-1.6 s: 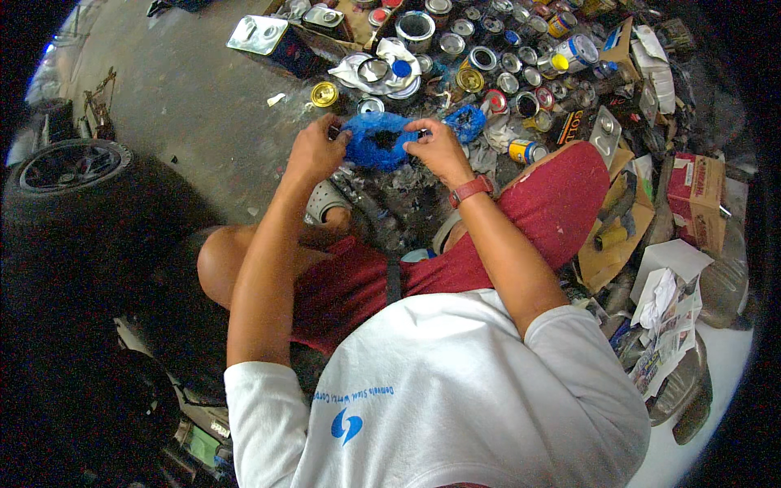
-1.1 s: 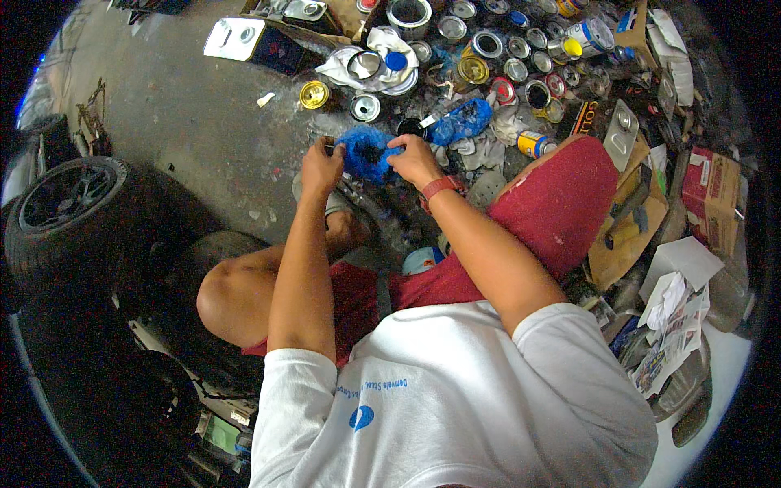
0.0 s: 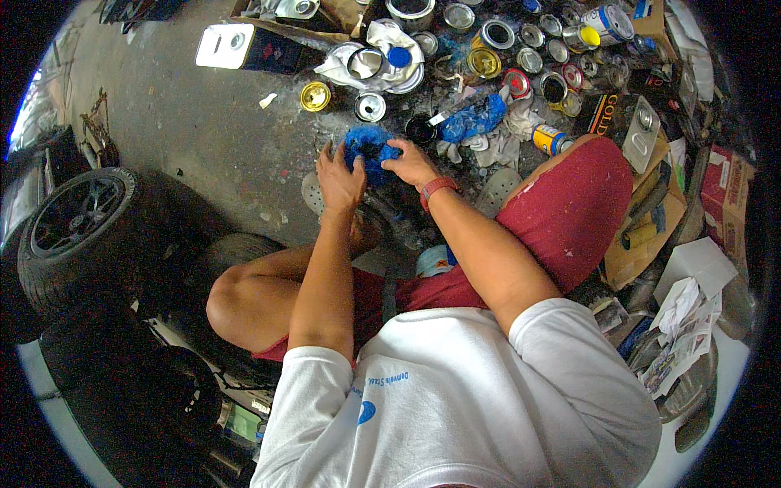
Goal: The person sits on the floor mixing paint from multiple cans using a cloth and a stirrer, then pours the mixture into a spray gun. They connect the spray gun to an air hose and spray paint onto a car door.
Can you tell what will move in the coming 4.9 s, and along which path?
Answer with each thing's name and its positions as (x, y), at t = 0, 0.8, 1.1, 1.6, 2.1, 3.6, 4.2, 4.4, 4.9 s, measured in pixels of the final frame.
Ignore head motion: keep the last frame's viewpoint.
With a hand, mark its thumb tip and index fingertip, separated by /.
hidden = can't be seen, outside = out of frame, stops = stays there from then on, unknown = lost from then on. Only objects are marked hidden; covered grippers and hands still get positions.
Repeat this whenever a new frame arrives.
blue paint-stained straining cloth: (369, 152) (368, 157) (370, 159) (371, 163) (384, 164) (384, 160) (385, 164) stops
left hand: (356, 157)/(338, 139) (366, 178)/(345, 137) (369, 182)/(352, 141) (370, 188)/(352, 146) (377, 188)/(363, 145) (376, 183)/(363, 142) (377, 188)/(363, 143) stops
right hand: (380, 166)/(388, 144) (384, 175)/(384, 151) (384, 173)/(385, 150) (389, 173)/(386, 152) (451, 102)/(464, 108) (440, 104)/(458, 116) (444, 126)/(460, 107) (442, 148)/(446, 118) (435, 145)/(423, 111)

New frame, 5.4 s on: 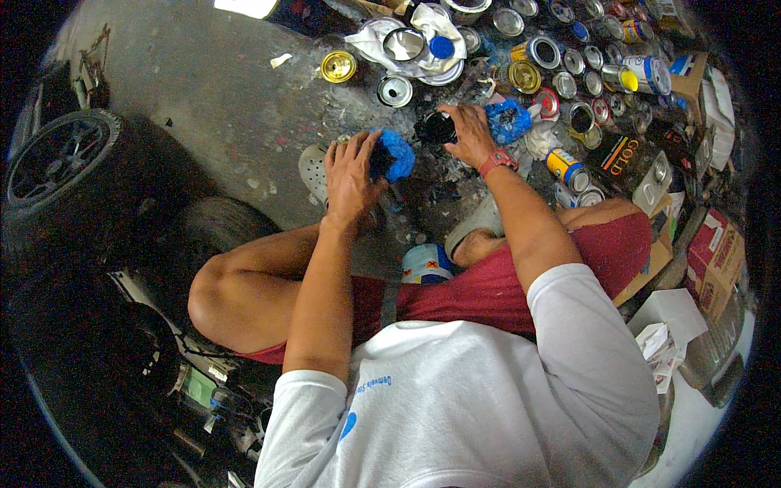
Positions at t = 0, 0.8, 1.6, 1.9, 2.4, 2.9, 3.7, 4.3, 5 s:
blue paint-stained straining cloth: (393, 156) (396, 154) (403, 147) (403, 144) (399, 146) (398, 147) (406, 160) (403, 152) (399, 143)
small cup of black paint: (438, 128) (434, 128) (437, 140) (427, 145) (410, 144) (400, 143) (394, 138) (408, 137) (424, 135)
flat metal stirring stick: hidden hidden hidden hidden (387, 87) (360, 87) (350, 108) (349, 109) (388, 78)
left hand: (381, 179)/(378, 129) (383, 178)/(379, 129) (390, 169)/(385, 123) (392, 163)/(388, 120) (394, 165)/(384, 123) (396, 165)/(384, 122) (399, 164)/(383, 120) (405, 155)/(385, 117) (401, 167)/(389, 120)
right hand: (447, 143)/(439, 107) (437, 144)/(433, 108) (438, 157)/(435, 115) (430, 163)/(422, 120) (425, 165)/(396, 124) (405, 142)/(390, 125) (388, 137)/(385, 126) (386, 139)/(383, 124) (428, 156)/(400, 115)

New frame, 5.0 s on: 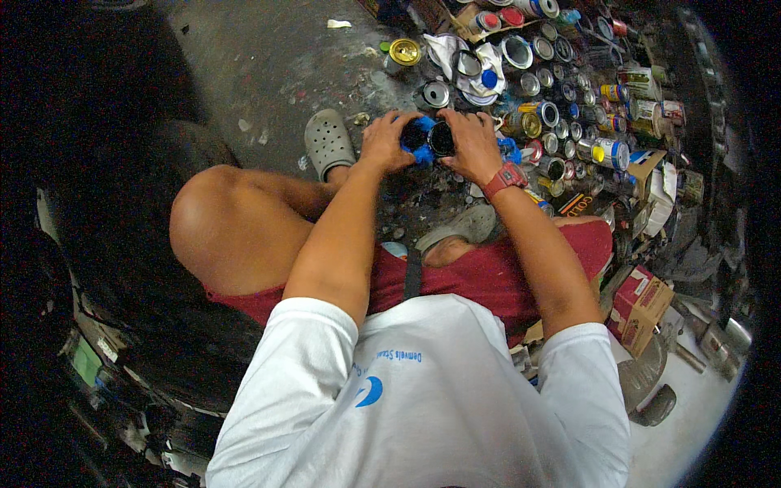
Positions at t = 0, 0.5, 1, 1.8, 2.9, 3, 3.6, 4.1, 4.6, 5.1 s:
blue paint-stained straining cloth: (417, 138) (412, 142) (410, 144) (406, 141) stops
flat metal stirring stick: (453, 79) (489, 103) (473, 96) stops
left hand: (409, 159)/(418, 115) (398, 161)/(410, 118) (397, 161)/(410, 120) (393, 157)/(408, 116) (391, 159)/(402, 117) stops
right hand: (445, 155)/(442, 112) (453, 153)/(463, 115) (441, 159)/(444, 116) (441, 167)/(453, 182) (427, 170)/(438, 173) (425, 170)/(439, 174) (426, 170)/(439, 178) (457, 168)/(465, 176) (456, 170)/(460, 182) (458, 179)/(456, 183)

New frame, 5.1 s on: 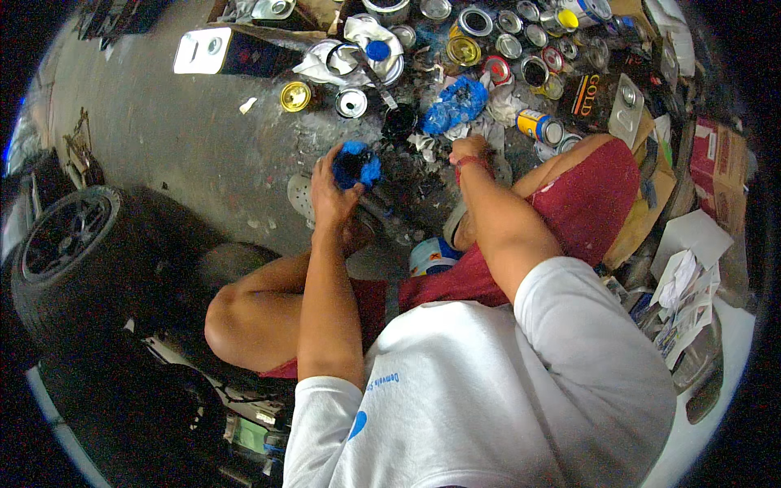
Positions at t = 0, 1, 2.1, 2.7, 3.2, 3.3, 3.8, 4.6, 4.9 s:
blue paint-stained straining cloth: (358, 165) (358, 161) (369, 167) (381, 134) (460, 102) (436, 109) (409, 116) stops
spray gun with metal cup: (367, 195) (367, 195) (363, 160) (376, 146) (337, 137) (311, 140) (300, 167) (298, 139) (299, 146)
left hand: (357, 188)/(339, 147) (336, 157)/(322, 134) (372, 169)/(351, 161) (371, 159)/(365, 153) (335, 157)/(335, 154) (315, 160)/(319, 156) (304, 181)/(309, 173) (302, 151)/(313, 150) (298, 159)/(310, 159)
right hand: (458, 138)/(460, 142) (377, 157)/(383, 146) (373, 169)/(381, 153) (391, 131)/(396, 114) (465, 97)/(468, 86) (444, 103)/(445, 92) (414, 127)/(418, 88) (596, 119)/(634, 155) (591, 105)/(634, 149)

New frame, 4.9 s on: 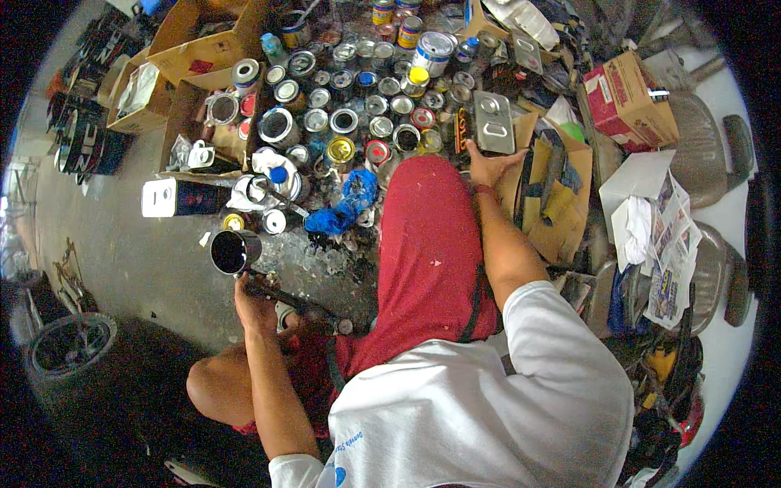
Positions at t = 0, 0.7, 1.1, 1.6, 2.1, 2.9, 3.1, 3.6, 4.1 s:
spray gun with metal cup: (239, 262) (235, 258) (154, 310) (119, 318) (118, 306) (122, 279) (127, 268) (165, 214) (165, 213)
blue rectangular PRIME thinner can: (183, 198) (183, 198) (183, 198) (183, 198) (176, 195) (130, 210) (107, 225) (147, 254) (160, 258)
black rectangular GOLD can: (484, 124) (491, 116) (443, 131) stops
left hand: (242, 272)/(251, 271) (236, 272)/(246, 273) (162, 318)/(168, 313) (124, 322)/(126, 316) (119, 315)/(124, 310) (127, 291)/(137, 287) (134, 278)/(146, 274) (171, 245)/(174, 248) (169, 244)/(173, 249)
right hand: (467, 138)/(527, 150) (493, 121)/(547, 120) (478, 131)/(525, 138) (472, 51)/(511, 30) (190, 217)/(191, 157) (148, 217)/(133, 159) (122, 216)/(99, 153) (171, 237)/(135, 144) (185, 234)/(156, 135)

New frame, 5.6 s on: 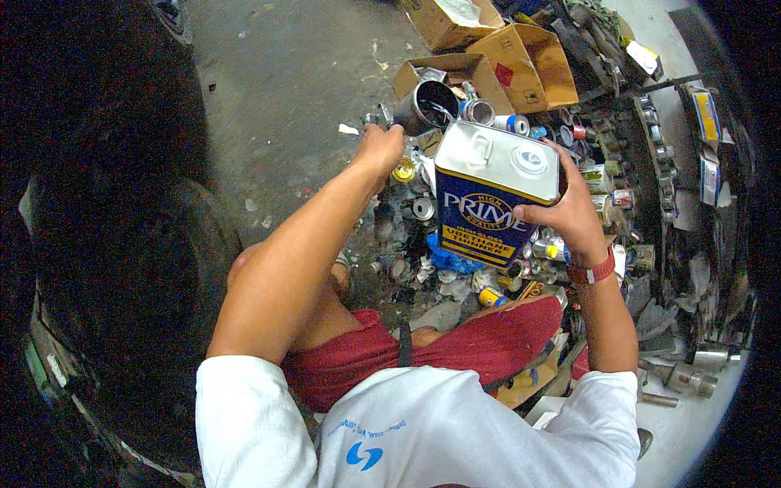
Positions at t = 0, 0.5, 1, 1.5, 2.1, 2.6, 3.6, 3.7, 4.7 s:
spray gun with metal cup: (419, 113) (347, 93) (335, 155) (359, 168) (388, 184) (402, 223) (400, 260) (398, 258) (393, 264)
flat metal stirring stick: (446, 218) (446, 218) hidden hidden (446, 231) (472, 236) (446, 284) (441, 283) (439, 288)
blue rectangular PRIME thinner can: (493, 193) (448, 122) (391, 119) (415, 150) (445, 159) stops
left hand: (394, 128)/(377, 135) (336, 104)/(338, 119) (313, 86)/(322, 96) (352, 92)/(357, 105) (398, 147)/(399, 153) (396, 236)/(397, 240) (397, 269)/(400, 262) (393, 268)/(395, 260) (388, 270)/(392, 261)
right hand: (519, 215)/(540, 143) (465, 134)/(504, 111) (392, 101)/(428, 89) (399, 138)/(449, 124) (443, 227)/(454, 225) (476, 235)/(478, 231) (452, 293)/(453, 283) (444, 294)/(447, 282) (445, 296)/(443, 287)

